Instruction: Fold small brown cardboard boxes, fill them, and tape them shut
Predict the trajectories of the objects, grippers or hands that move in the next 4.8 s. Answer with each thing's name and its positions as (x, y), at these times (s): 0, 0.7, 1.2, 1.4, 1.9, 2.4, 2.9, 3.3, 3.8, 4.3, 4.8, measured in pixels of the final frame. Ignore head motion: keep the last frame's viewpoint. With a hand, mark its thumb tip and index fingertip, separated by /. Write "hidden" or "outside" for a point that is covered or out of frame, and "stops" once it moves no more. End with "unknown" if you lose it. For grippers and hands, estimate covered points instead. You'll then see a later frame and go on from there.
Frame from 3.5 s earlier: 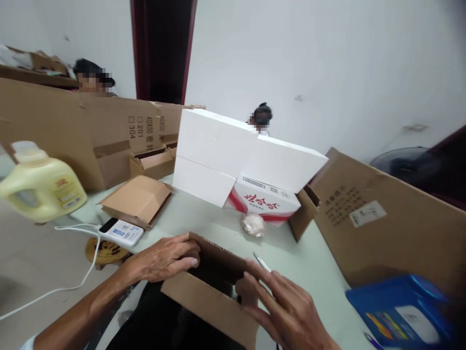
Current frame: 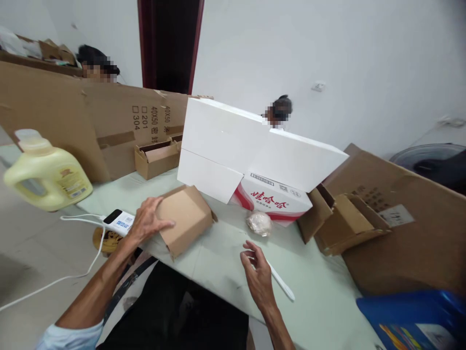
small brown cardboard box: (183, 219) (217, 243) (227, 267) (226, 273) (226, 289) (228, 281) (238, 282) (236, 253) (234, 256) (232, 262) (232, 264)
strip of clear tape: hidden hidden hidden (232, 258) (234, 273) (235, 262) (284, 210) (257, 224) (259, 223) (263, 222) (266, 222)
left hand: (172, 220)/(165, 199) (192, 235)/(192, 209) (183, 264)/(192, 256) (182, 275)/(190, 271) (185, 287)/(190, 290) (187, 285)/(189, 293) (188, 283)/(192, 295) (189, 264)/(197, 271) (191, 267)/(192, 274) (188, 275)/(192, 273) (187, 275)/(190, 272)
right hand: (243, 251)/(244, 242) (237, 279)/(244, 265) (256, 298)/(277, 285) (269, 306)/(274, 287) (248, 269)/(235, 259) (244, 269)/(236, 273) (284, 207)/(280, 209) (256, 223)/(253, 225) (261, 221)/(255, 219) (247, 234)/(256, 219) (274, 219)/(264, 217)

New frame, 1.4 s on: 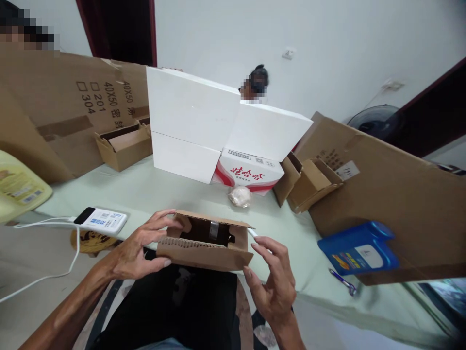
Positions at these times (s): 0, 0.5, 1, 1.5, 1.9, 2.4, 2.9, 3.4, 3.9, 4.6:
small brown cardboard box: (205, 242) (203, 256) (208, 257) (220, 260) (214, 237) (212, 239) stops
strip of clear tape: (213, 229) (216, 242) (215, 231) (260, 180) (239, 197) (241, 195) (244, 194) (247, 193) (252, 191) (257, 189)
left hand: (168, 254)/(175, 249) (172, 264)/(177, 265) (175, 262)/(177, 267) (176, 260)/(181, 269) (174, 243)/(181, 247) (176, 246)/(178, 251) (175, 253)/(179, 250) stops
right hand: (248, 261)/(250, 245) (227, 235)/(215, 229) (222, 236)/(216, 241) (260, 177)/(257, 180) (238, 196)/(236, 198) (242, 193)/(237, 193) (231, 208)/(238, 193) (253, 189)/(244, 190) (257, 183)/(254, 190) (259, 185)/(256, 189)

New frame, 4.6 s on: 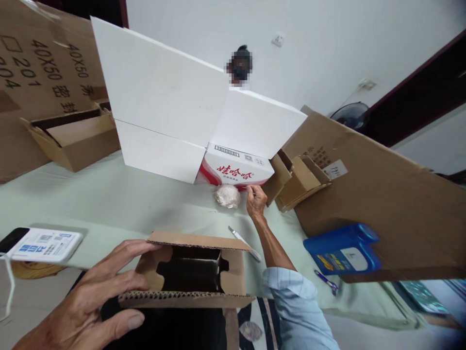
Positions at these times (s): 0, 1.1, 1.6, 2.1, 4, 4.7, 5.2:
small brown cardboard box: (191, 272) (192, 271) (194, 273) (185, 283) hidden (316, 179) (308, 183)
strip of clear tape: (245, 190) (231, 193) hidden hidden hidden hidden hidden
left hand: (133, 299)/(144, 288) (120, 292)/(143, 277) (142, 287)/(162, 247) (139, 307)/(163, 254) (145, 244)/(155, 205) (145, 252)/(156, 233) (136, 227)/(148, 212)
right hand: (248, 185)/(244, 189) (233, 190)/(231, 191) (240, 188)/(239, 187) (235, 281)/(222, 284) unknown

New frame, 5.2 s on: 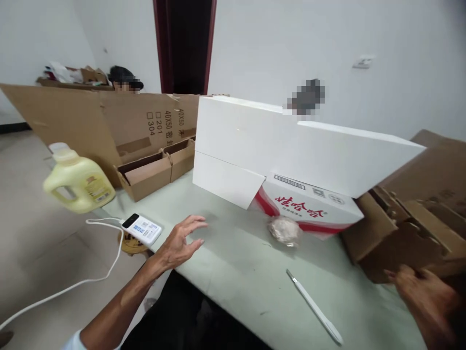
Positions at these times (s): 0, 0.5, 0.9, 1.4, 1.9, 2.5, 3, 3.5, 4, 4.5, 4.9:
small brown cardboard box: (432, 248) (400, 247) stops
small brown cardboard box: (146, 175) (145, 176) (147, 177) (153, 184) (197, 223) (204, 241) (228, 257) (235, 287) (232, 298) (229, 294) (231, 289)
strip of clear tape: hidden hidden hidden hidden hidden hidden hidden (240, 261) (242, 275) (243, 270) (243, 270)
left hand: (200, 238)/(210, 227) (147, 182)/(127, 170) (141, 181)/(133, 174) (140, 195)/(141, 193) (175, 240)/(176, 248) (182, 241)/(173, 229) (193, 273)/(199, 241) (199, 289)/(203, 271) (201, 283)/(202, 280) (201, 282)/(202, 251) (203, 281)/(207, 238)

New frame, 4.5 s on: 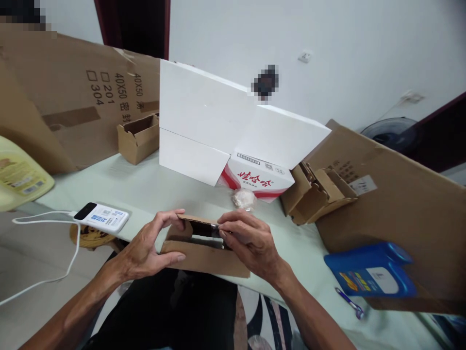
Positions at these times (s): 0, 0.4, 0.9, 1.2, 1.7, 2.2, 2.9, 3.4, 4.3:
small brown cardboard box: (206, 248) (207, 245) (209, 245) (209, 246) (209, 249) (209, 249) (208, 250) (210, 245) (211, 256)
strip of clear tape: (216, 229) (216, 231) (221, 228) (232, 218) (264, 192) (259, 193) (256, 195) (249, 193) (219, 215)
left hand: (180, 249)/(179, 222) (182, 247)/(182, 211) (182, 248)/(187, 223) (181, 252)/(186, 229) (176, 255)/(182, 232) (176, 254)/(181, 232) (176, 255)/(180, 233) (190, 239)/(186, 238) (216, 217)/(211, 224)
right hand: (224, 230)/(217, 232) (221, 225)/(214, 221) (223, 230)/(216, 233) (239, 208)/(234, 216) (266, 186)/(263, 190) (262, 189)/(261, 194) (258, 192)/(255, 196) (251, 185)/(247, 194) (223, 202)/(221, 214)

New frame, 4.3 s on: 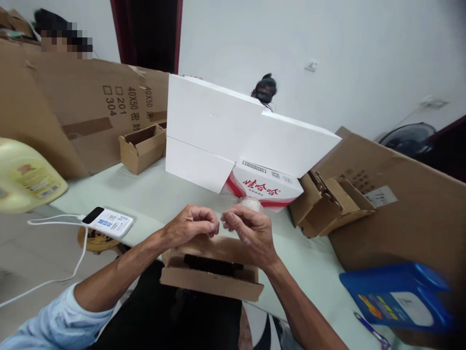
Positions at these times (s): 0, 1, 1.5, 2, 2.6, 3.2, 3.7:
small brown cardboard box: (211, 269) (211, 269) (212, 265) (214, 261) (212, 266) (209, 265) (210, 254)
strip of clear tape: (221, 225) (221, 224) (267, 213) (260, 210) hidden hidden hidden
left hand: (218, 227)/(212, 234) (222, 223)/(219, 237) (225, 239)/(223, 249) (225, 243)/(225, 254) (219, 257)/(223, 258) (209, 247)/(213, 249) (214, 221)/(215, 225)
right hand: (224, 212)/(223, 223) (233, 208)/(222, 216) (275, 201)/(272, 211) (261, 205)/(261, 207) (243, 208)/(247, 205) (253, 208)/(256, 199) (229, 281)/(227, 255)

